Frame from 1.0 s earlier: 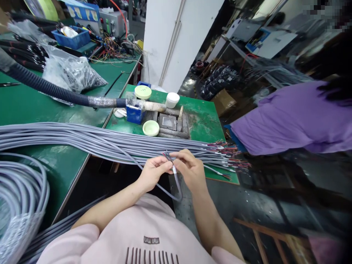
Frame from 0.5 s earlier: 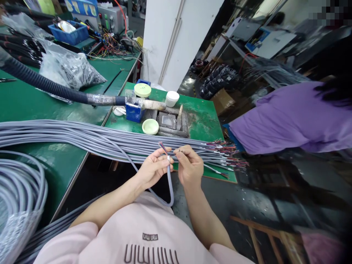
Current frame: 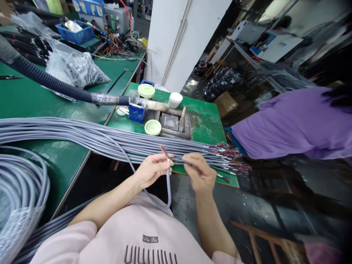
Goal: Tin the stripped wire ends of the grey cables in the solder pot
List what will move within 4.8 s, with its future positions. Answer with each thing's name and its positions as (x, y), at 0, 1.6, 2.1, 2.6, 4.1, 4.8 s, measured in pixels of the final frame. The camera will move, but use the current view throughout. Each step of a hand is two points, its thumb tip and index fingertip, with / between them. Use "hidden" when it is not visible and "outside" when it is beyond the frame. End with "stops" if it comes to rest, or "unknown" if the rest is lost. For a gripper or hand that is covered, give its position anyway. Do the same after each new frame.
grey multicore cable: (161, 206) (150, 198) hidden hidden (159, 121) (159, 123)
left hand: (172, 164)/(174, 156) (163, 150)/(163, 147) unknown
right hand: (183, 164)/(180, 160) (167, 168)/(160, 165) unknown

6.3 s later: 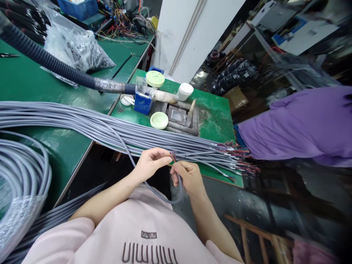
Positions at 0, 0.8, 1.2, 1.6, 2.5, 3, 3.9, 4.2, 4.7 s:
grey multicore cable: (162, 198) (162, 196) (162, 191) (161, 192) (161, 191) (162, 186) (179, 157) stops
left hand: (174, 159)/(171, 157) (169, 155)/(167, 157) (168, 153)/(165, 155) (168, 154)/(165, 154) (167, 154)/(164, 154) (173, 152)/(169, 153) (163, 146)/(166, 148) stops
right hand: (172, 163)/(171, 174) (169, 162)/(168, 169) (171, 158)/(170, 156) (171, 153)/(172, 156) (169, 152)/(171, 156) (174, 145)/(175, 149) (182, 114)/(183, 116) stops

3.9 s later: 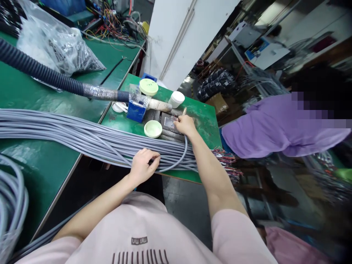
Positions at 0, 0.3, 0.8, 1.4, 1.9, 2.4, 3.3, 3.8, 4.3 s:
grey multicore cable: (173, 166) (172, 166) (172, 164) (186, 188) (198, 225) (174, 205) stops
left hand: (159, 158)/(161, 159) (158, 157)/(160, 158) (157, 157)/(160, 159) (158, 158)/(159, 160) (162, 162)/(163, 161) (177, 167)/(176, 161) (170, 179)/(174, 177) (178, 166)/(174, 166) (181, 163)/(176, 161)
right hand: (175, 122)/(176, 124) (174, 122)/(175, 123) (174, 122)/(175, 124) (187, 141)/(183, 132) (207, 194)/(199, 185) (181, 203)/(178, 199) (184, 187)/(174, 182) (180, 191)/(169, 190) (173, 188)/(163, 187)

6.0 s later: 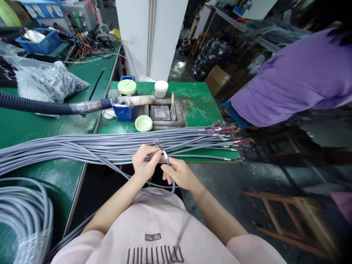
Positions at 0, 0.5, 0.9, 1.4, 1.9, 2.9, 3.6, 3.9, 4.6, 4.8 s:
grey multicore cable: (159, 196) (155, 190) (153, 179) (159, 168) (161, 167) (171, 155) (171, 155) (168, 161) (153, 186) (153, 188)
left hand: (161, 152)/(161, 152) (165, 155)/(164, 157) (158, 147)/(158, 149) (142, 146)/(142, 144) (143, 146)/(142, 144) (142, 146)/(142, 143) (142, 146)/(142, 143) (142, 146)/(141, 143) (145, 142)/(145, 142) (148, 147)/(150, 147)
right hand: (161, 164)/(155, 163) (167, 153)/(164, 155) (162, 146)/(160, 147) (146, 120)/(149, 124) (143, 122)/(145, 123) (164, 113)/(166, 115) (165, 113)/(166, 115) (161, 113)/(165, 117) (146, 142)/(150, 145) (152, 147)/(149, 141)

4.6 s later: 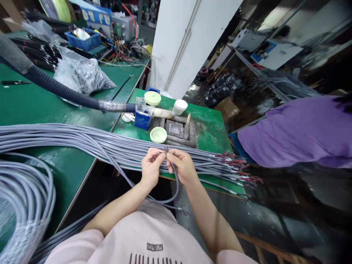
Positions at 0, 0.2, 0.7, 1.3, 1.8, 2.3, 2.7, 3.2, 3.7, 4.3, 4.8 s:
grey multicore cable: (163, 202) (163, 203) (162, 211) (159, 215) (157, 206) (156, 211) (199, 163) (171, 168) (167, 172) (174, 148) (167, 143)
left hand: (163, 154)/(163, 154) (166, 160)/(167, 160) (171, 167)/(175, 170) (177, 184)/(178, 188) (174, 177)/(171, 181) (164, 158)/(166, 161) (172, 243)/(188, 241) (165, 166)/(168, 161) stops
right hand: (166, 155)/(167, 159) (170, 161)/(166, 154) (172, 172)/(169, 161) (173, 161)/(174, 167) (173, 163)/(173, 168) (172, 173)/(164, 168) (214, 126)/(209, 121) (169, 122)/(166, 123) (163, 124)/(162, 126) (188, 114)/(186, 118) (185, 116)/(184, 118)

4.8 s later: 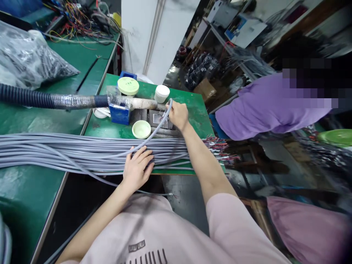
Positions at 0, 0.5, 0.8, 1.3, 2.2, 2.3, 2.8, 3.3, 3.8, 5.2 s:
grey multicore cable: (151, 136) (172, 193) (158, 224) (157, 221) (155, 222) (155, 222) (155, 220) (155, 221) (154, 222) (157, 208)
right hand: (167, 105)/(166, 107) (181, 136)/(176, 130) (174, 186)/(166, 186) (166, 182)/(163, 186) (162, 182)/(163, 190) (163, 183)/(163, 190) (163, 183)/(163, 190) (163, 180)/(163, 188) (162, 180)/(162, 187) (160, 167)/(157, 166)

